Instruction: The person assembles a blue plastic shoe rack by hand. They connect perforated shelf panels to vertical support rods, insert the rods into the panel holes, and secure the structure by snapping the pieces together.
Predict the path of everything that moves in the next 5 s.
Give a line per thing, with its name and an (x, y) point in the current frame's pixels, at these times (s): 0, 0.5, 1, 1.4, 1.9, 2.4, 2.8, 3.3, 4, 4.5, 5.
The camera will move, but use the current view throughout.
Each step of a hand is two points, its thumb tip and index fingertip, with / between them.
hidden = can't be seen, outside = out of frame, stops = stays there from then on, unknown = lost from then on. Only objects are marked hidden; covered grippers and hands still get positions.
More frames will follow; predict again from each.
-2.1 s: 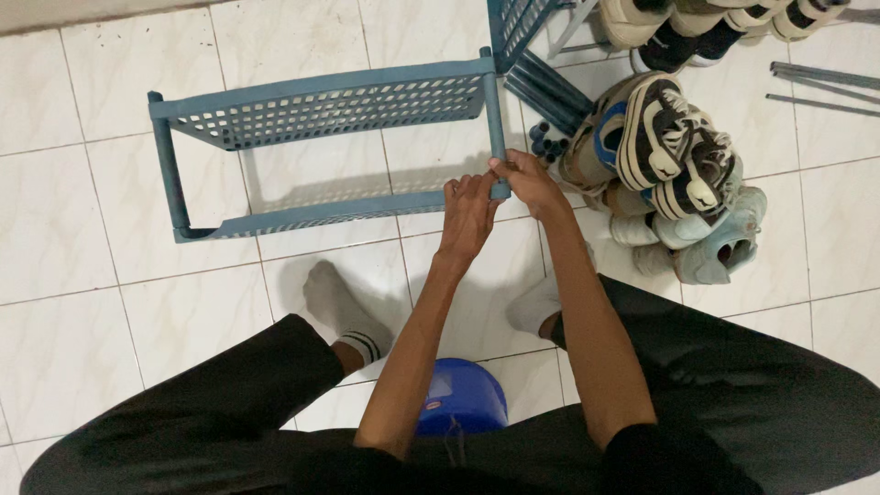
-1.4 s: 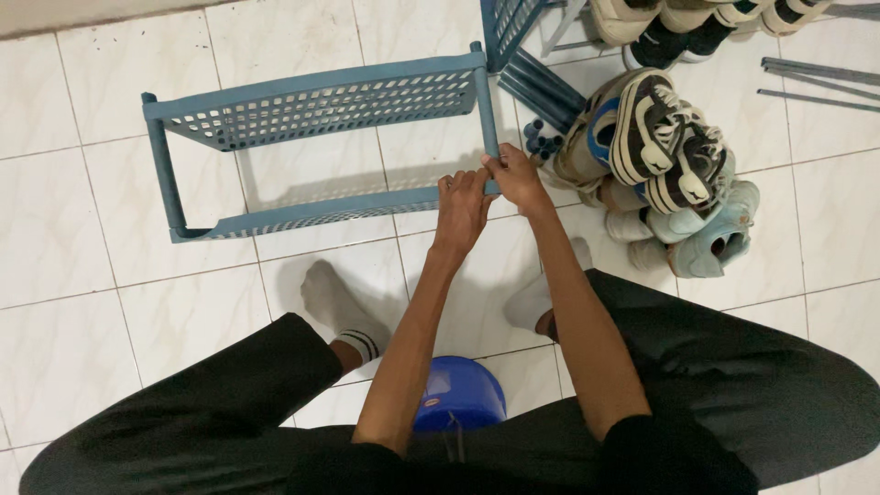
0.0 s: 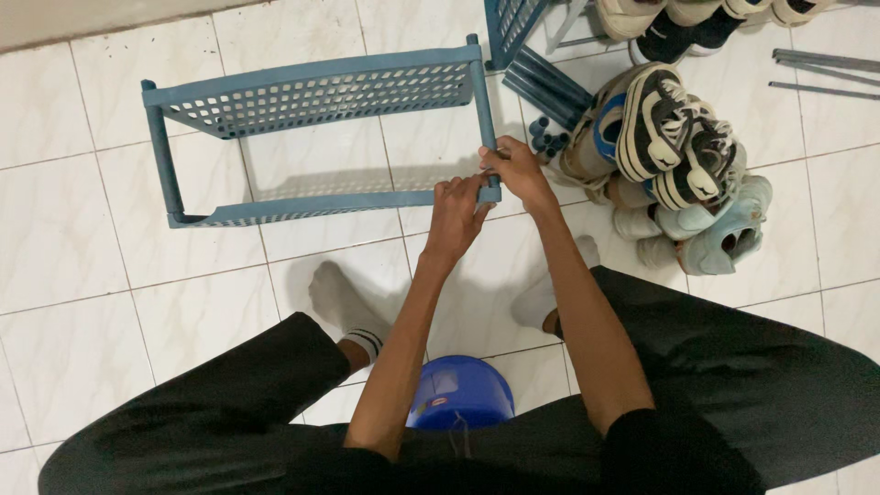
blue plastic support rod: (484, 118) (479, 114) (477, 107) (478, 98) (477, 106) (479, 105) (479, 104) (506, 66) (538, 67) (541, 70) (537, 85)
left hand: (492, 206)/(487, 182) (464, 136)/(468, 116) (457, 61)/(468, 28) (453, 51)/(465, 22) (449, 59)/(460, 24) (453, 58)/(463, 26) (452, 64)/(463, 26) (450, 58)/(463, 33) (513, 47)/(522, 36) (495, 58)/(497, 53) (495, 56)/(501, 49)
right hand: (480, 150)/(484, 157) (481, 119)/(482, 121) (467, 63)/(461, 76) (466, 54)/(457, 72) (461, 66)/(458, 87) (460, 71)/(468, 86) (465, 69)/(470, 87) (510, 31)/(503, 21) (534, 87)/(535, 73) (541, 73)/(543, 57) (540, 79)/(544, 67)

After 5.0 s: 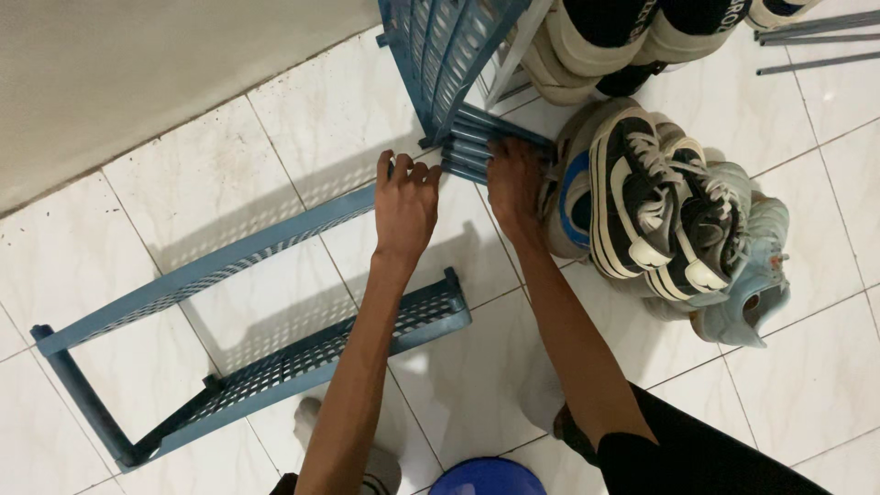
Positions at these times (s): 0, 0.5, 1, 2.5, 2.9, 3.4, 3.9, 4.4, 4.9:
blue perforated shelf panel: (234, 257) (233, 263) (226, 279) (241, 267) stops
blue perforated shelf panel with notched edge: (303, 366) (303, 366) (303, 366) (351, 316) (342, 333) (337, 320) (334, 328) stops
blue plastic support rod: (488, 175) (484, 181) (487, 233) hidden hidden hidden hidden hidden hidden
blue plastic support rod: (91, 406) (91, 406) (91, 406) (124, 402) (155, 402) (147, 420) (170, 384) (152, 406) (155, 393)
left hand: (428, 184)/(433, 170) (428, 185)/(429, 174) (352, 265)/(352, 242) (165, 435)/(116, 426) (168, 423)/(139, 419) (157, 452)/(155, 433) (199, 462)/(191, 455) (201, 460)/(196, 453) (200, 462)/(197, 460)
right hand: (491, 162)/(493, 146) (474, 180)/(484, 160) (412, 231)/(417, 216) (249, 416)/(223, 406) (248, 439)/(242, 418) (162, 446)/(165, 425) (180, 409)/(193, 401) (173, 430)/(181, 424) (175, 421)/(188, 407)

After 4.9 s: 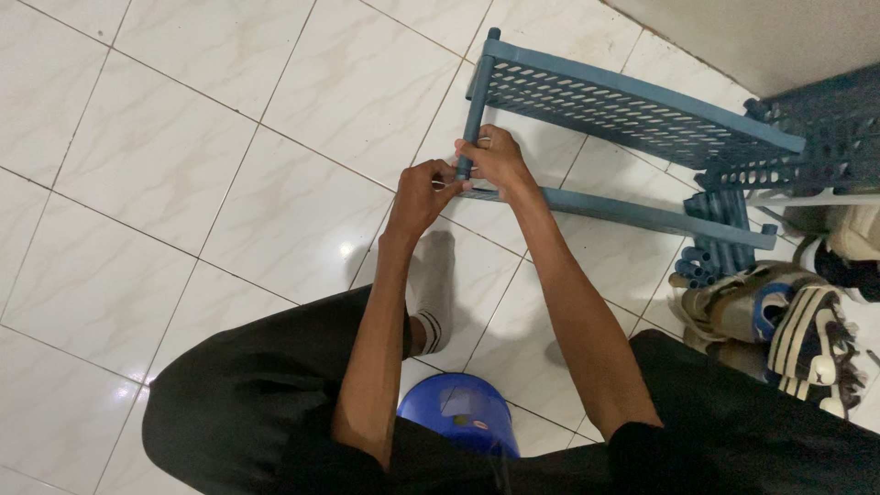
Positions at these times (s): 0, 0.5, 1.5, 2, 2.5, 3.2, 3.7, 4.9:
blue perforated shelf panel: (633, 107) (633, 107) (633, 107) (620, 137) (597, 146) (608, 176) stops
blue perforated shelf panel with notched edge: (613, 209) (616, 219) (618, 217) (633, 220) (635, 216) (679, 233) (742, 260) (832, 90)
blue plastic support rod: (474, 113) (487, 103) (482, 120) (471, 148) (451, 175) (483, 195) stops
left hand: (469, 185)/(455, 182) (471, 193)/(455, 178) (474, 179)/(461, 176) (462, 165)/(455, 152) (454, 172)/(448, 169) (478, 135)/(485, 140) (558, 164)/(543, 128) (760, 105)/outside
right hand: (458, 144)/(465, 145) (471, 134)/(475, 136) (519, 221)/(526, 184) (561, 212)/(555, 192) (563, 212)/(558, 188) (609, 212)/(616, 176) (703, 260)/(732, 223) (837, 256)/(873, 246)

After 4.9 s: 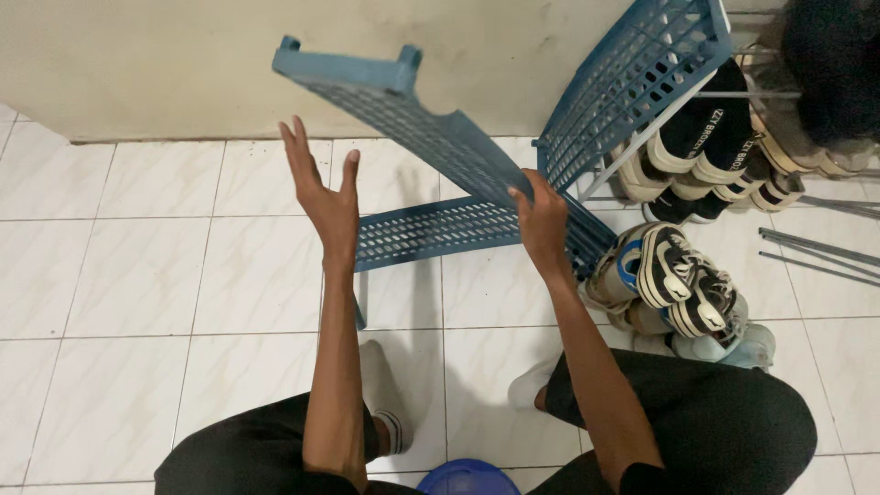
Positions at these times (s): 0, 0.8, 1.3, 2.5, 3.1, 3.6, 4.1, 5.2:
blue perforated shelf panel: (447, 228) (447, 228) (445, 230) (410, 225) (410, 224) (409, 222) (405, 215) (408, 223)
blue perforated shelf panel with notched edge: (413, 121) (571, 87) (594, 117) (567, 126) (570, 136) (567, 138) (571, 131) (571, 131)
left hand: (358, 151)/(298, 114) (543, 155)/(542, 119) (531, 216)/(524, 194) (484, 238)/(479, 225) (482, 239)/(478, 225) (482, 233)/(479, 218) (477, 217)/(474, 205) (400, 223)/(408, 208)
right hand: (512, 187)/(520, 170) (551, 147)/(566, 141) (564, 146)/(574, 150) (554, 149)/(563, 149) (547, 156)/(563, 156) (547, 154)/(565, 157) (484, 192)/(484, 188) (427, 223)/(423, 206)

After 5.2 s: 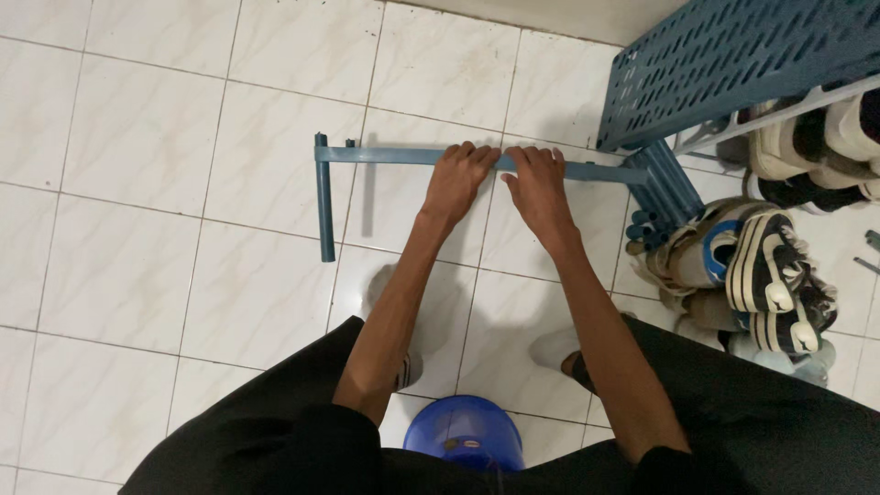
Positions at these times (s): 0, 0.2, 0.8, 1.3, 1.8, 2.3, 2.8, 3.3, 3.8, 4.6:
blue perforated shelf panel: (478, 161) (463, 161) (446, 172) (409, 187) (404, 185) (460, 173) (511, 165) (525, 174) (532, 157) (663, 63)
blue plastic support rod: (325, 209) (325, 209) (331, 185) (341, 223) (344, 202) (367, 195) (446, 184) (485, 194) (477, 192) (550, 214)
left hand: (475, 171)/(492, 154) (468, 168)/(479, 152) (311, 181)/(300, 169) (309, 189)/(306, 189) (303, 183)/(319, 194) (346, 173)/(323, 148) (458, 172)/(454, 132) (512, 178)/(516, 148) (511, 186)/(469, 159) (619, 212)/(628, 157)
right hand: (507, 179)/(510, 155) (498, 171)/(498, 152) (447, 175)/(449, 155) (315, 182)/(285, 161) (312, 175)/(286, 152) (385, 164)/(384, 137) (511, 169)/(528, 141) (572, 188)/(584, 163) (617, 206)/(627, 191) (644, 214)/(656, 203)

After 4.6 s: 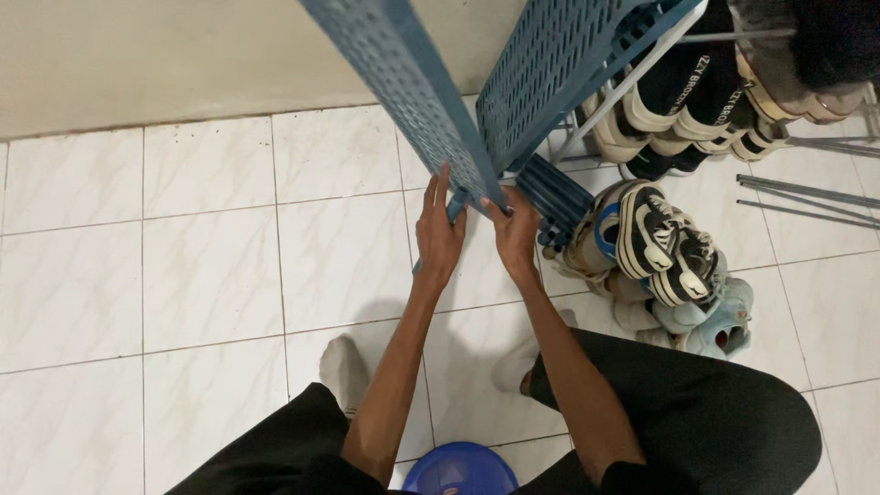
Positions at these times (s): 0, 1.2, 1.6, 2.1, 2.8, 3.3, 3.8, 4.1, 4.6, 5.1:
blue perforated shelf panel: (413, 89) (513, 39) (522, 49) (522, 63) (501, 75) stops
blue plastic support rod: (440, 231) (451, 160) (452, 160) (453, 164) (494, 182) (529, 176) (522, 186) (519, 189) (512, 196) (492, 215)
left hand: (461, 205)/(441, 161) (476, 152)/(477, 108) (476, 152)/(481, 108) (479, 152)/(482, 112) (507, 155)/(497, 160) (511, 180)/(501, 151) (508, 201)/(497, 172) (506, 204)/(495, 179) (504, 205)/(491, 180) (475, 212)/(468, 182)
right hand: (485, 201)/(491, 189) (478, 161)/(480, 151) (475, 157)/(476, 147) (481, 158)/(484, 146) (495, 191)/(493, 182) (537, 184)/(539, 173) (528, 189)/(543, 174) (507, 205)/(541, 154) (512, 210)/(532, 166) (490, 226)/(507, 183)

